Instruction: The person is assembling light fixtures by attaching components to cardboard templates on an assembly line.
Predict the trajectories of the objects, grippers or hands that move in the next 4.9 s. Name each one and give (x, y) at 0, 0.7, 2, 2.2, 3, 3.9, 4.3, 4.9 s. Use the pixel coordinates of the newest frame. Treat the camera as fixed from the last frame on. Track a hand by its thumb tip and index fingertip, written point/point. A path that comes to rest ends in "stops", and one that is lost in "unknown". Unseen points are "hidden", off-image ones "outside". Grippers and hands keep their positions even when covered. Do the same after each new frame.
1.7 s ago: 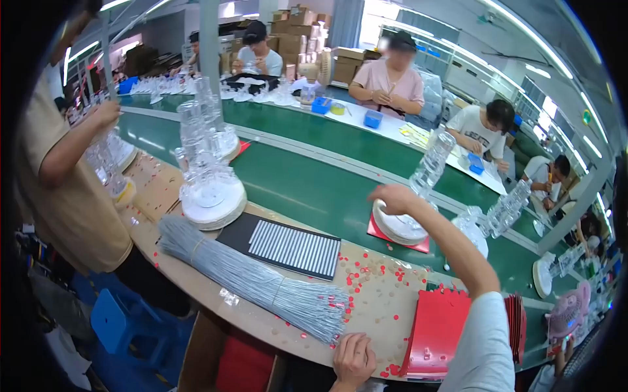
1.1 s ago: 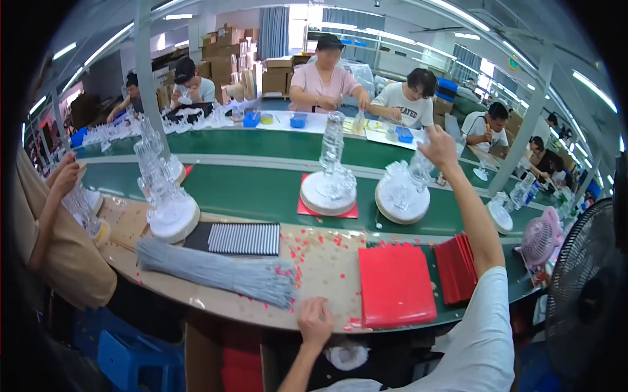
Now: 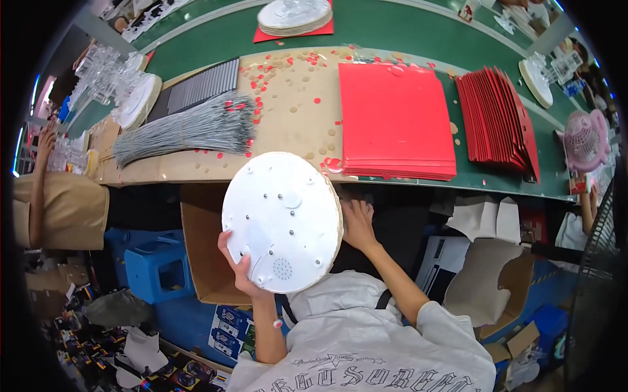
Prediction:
clear plastic castle lamp with round white base: (283, 221) (338, 233) (363, 219) (356, 215) (342, 183) (353, 179) (353, 185) (352, 185)
left hand: (245, 259)/(227, 229) (297, 269)/(271, 240) (294, 229)/(279, 181) (295, 240)/(279, 197) (286, 216)/(280, 183) (287, 208)/(287, 177) (286, 207)/(287, 175) (287, 212)/(281, 181)
right hand: (340, 226)/(339, 201) (423, 229)/(431, 213) (397, 284)/(365, 255) (405, 271)/(372, 235) (276, 237)/(281, 232) (396, 235)/(403, 234) (390, 244)/(400, 257) (441, 246)/(446, 236)

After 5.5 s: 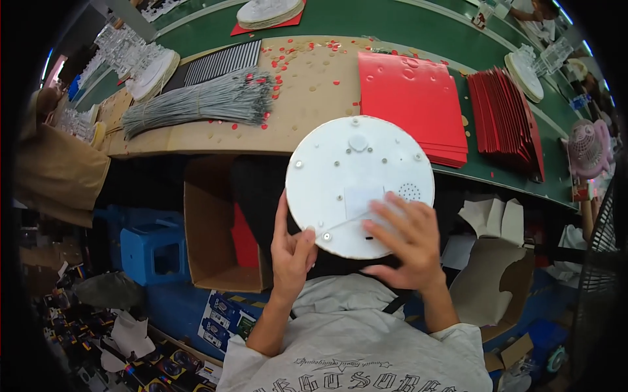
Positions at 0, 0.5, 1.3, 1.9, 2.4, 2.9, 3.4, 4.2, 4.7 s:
brown and red cardboard template with holes: hidden hidden (537, 134) (526, 128) (367, 184) (365, 184) (363, 192) (362, 187) (365, 183)
left hand: (310, 230)/(284, 194) (301, 231)/(275, 195) (307, 227)/(283, 188) (316, 227)/(292, 187) (260, 224)/(285, 199) (305, 238)/(287, 189) (322, 204)/(324, 161) (318, 231)/(327, 169) (341, 232)/(337, 184)
right hand: (359, 268)/(369, 222) (539, 125)/(550, 129) (533, 143)/(532, 131) (562, 245)/(574, 227) (432, 226)/(441, 200) (425, 223)/(426, 196) (409, 214)/(405, 179) (421, 205)/(418, 184) (409, 172)/(412, 164)

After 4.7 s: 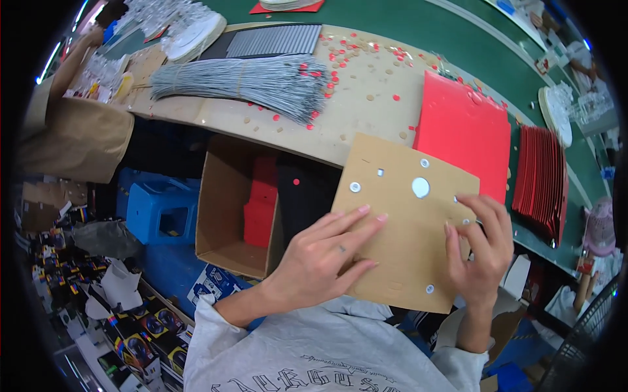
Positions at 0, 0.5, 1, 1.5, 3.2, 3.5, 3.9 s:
thin silver wire tie: hidden (306, 90) (484, 96) (563, 296) (534, 268) (532, 269) (530, 278)
left hand: (366, 263)/(377, 218) (372, 259)/(385, 221) (387, 303)/(405, 251) (384, 297)/(416, 262) (370, 297)/(420, 276) stops
right hand: (449, 222)/(455, 217) (313, 97)/(317, 94) (557, 149)/(551, 135) unknown

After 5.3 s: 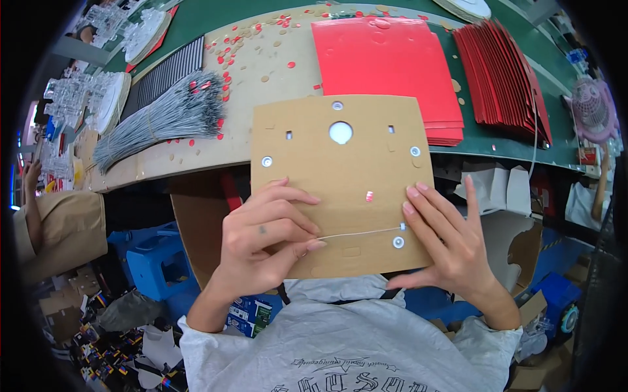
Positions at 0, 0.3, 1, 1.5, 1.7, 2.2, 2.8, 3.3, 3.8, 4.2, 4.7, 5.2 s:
brown and red cardboard template with holes: (342, 186) (339, 186) (326, 188) (330, 187) (330, 187) (333, 187) (334, 187) (336, 186) (342, 188) (344, 192) (352, 202) (340, 216)
thin silver wire tie: (481, 204) (478, 217) (450, 214) (444, 205) (447, 202) (444, 206) (439, 199) (441, 203) (446, 207) (439, 216) (448, 240) (475, 235)
left hand: (311, 243)/(308, 240) (313, 232)/(306, 235) (294, 243)/(263, 174) (299, 248)/(267, 180) (300, 248)/(268, 180) (301, 247)/(270, 177) (305, 251)/(271, 181) (307, 253)/(272, 180) (301, 252)/(298, 241) (288, 247)/(286, 247) (290, 236)/(284, 177) (357, 273)/(377, 223)
right hand: (387, 281)/(413, 207) (355, 240)/(337, 227) (361, 248)/(317, 232) (372, 265)/(325, 238) (370, 261)/(325, 236) (367, 258)/(328, 235) (380, 259)/(341, 232) (380, 258)/(345, 232) (348, 273)/(331, 245) (348, 288)/(323, 249) (492, 227)/(485, 205) (544, 121)/(538, 87)

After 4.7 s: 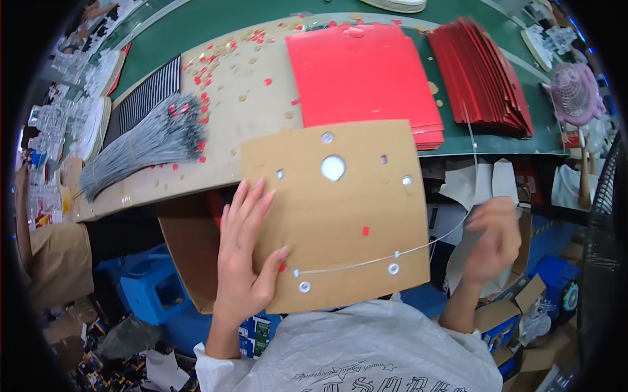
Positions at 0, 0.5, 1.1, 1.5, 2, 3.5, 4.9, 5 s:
brown and red cardboard template with holes: (338, 216) (327, 230) (326, 231) (329, 231) (326, 233) (336, 238) (344, 238) (345, 240)
thin silver wire tie: (434, 242) (461, 234) (452, 259) (458, 257) (446, 262) (448, 256) (440, 221) (441, 223)
left hand: (280, 253)/(269, 198) (349, 282)/(364, 233) (362, 268)/(366, 201) (364, 269)/(367, 198) (361, 271)/(361, 201) (363, 252)/(363, 171) (317, 196)/(310, 193) (308, 189)/(306, 176)
right hand: (476, 226)/(468, 205) (521, 117)/(513, 82) (420, 196)/(395, 181) (413, 213)/(388, 178) (408, 209)/(385, 181) (404, 211)/(396, 195) (347, 196)/(342, 183) (340, 198)/(332, 187)

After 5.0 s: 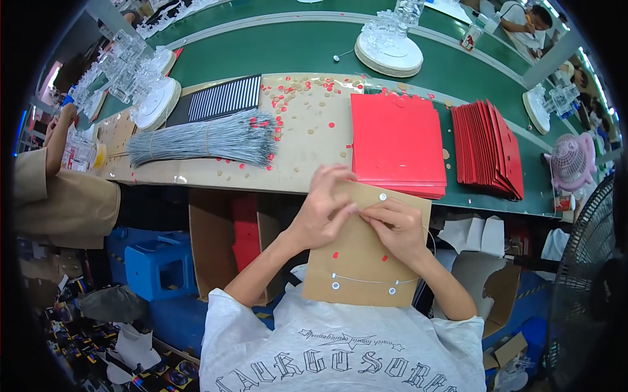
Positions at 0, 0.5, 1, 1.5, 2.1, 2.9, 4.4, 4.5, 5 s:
brown and red cardboard template with holes: (366, 249) (366, 246) (366, 247) (367, 245) (368, 243) (365, 239) (362, 238) (357, 236) (355, 239)
thin silver wire tie: (434, 247) (432, 243) (432, 241) (429, 242) (423, 237) (413, 237) (396, 258) (389, 263) (387, 267)
left hand: (349, 208)/(350, 200) (341, 215)/(334, 166) (341, 215)/(338, 171) (341, 215)/(335, 166) (341, 211)/(335, 165) (328, 204)/(324, 207) (335, 255)/(325, 222) (339, 251)/(324, 215) (336, 207)/(336, 201)
right hand: (368, 220)/(365, 211) (380, 233)/(360, 214) (378, 235)/(357, 211) (372, 228)/(361, 210) (371, 223)/(359, 209) (392, 267)/(411, 241) (343, 220)/(338, 179) (351, 208)/(353, 169) (388, 216)/(387, 197)

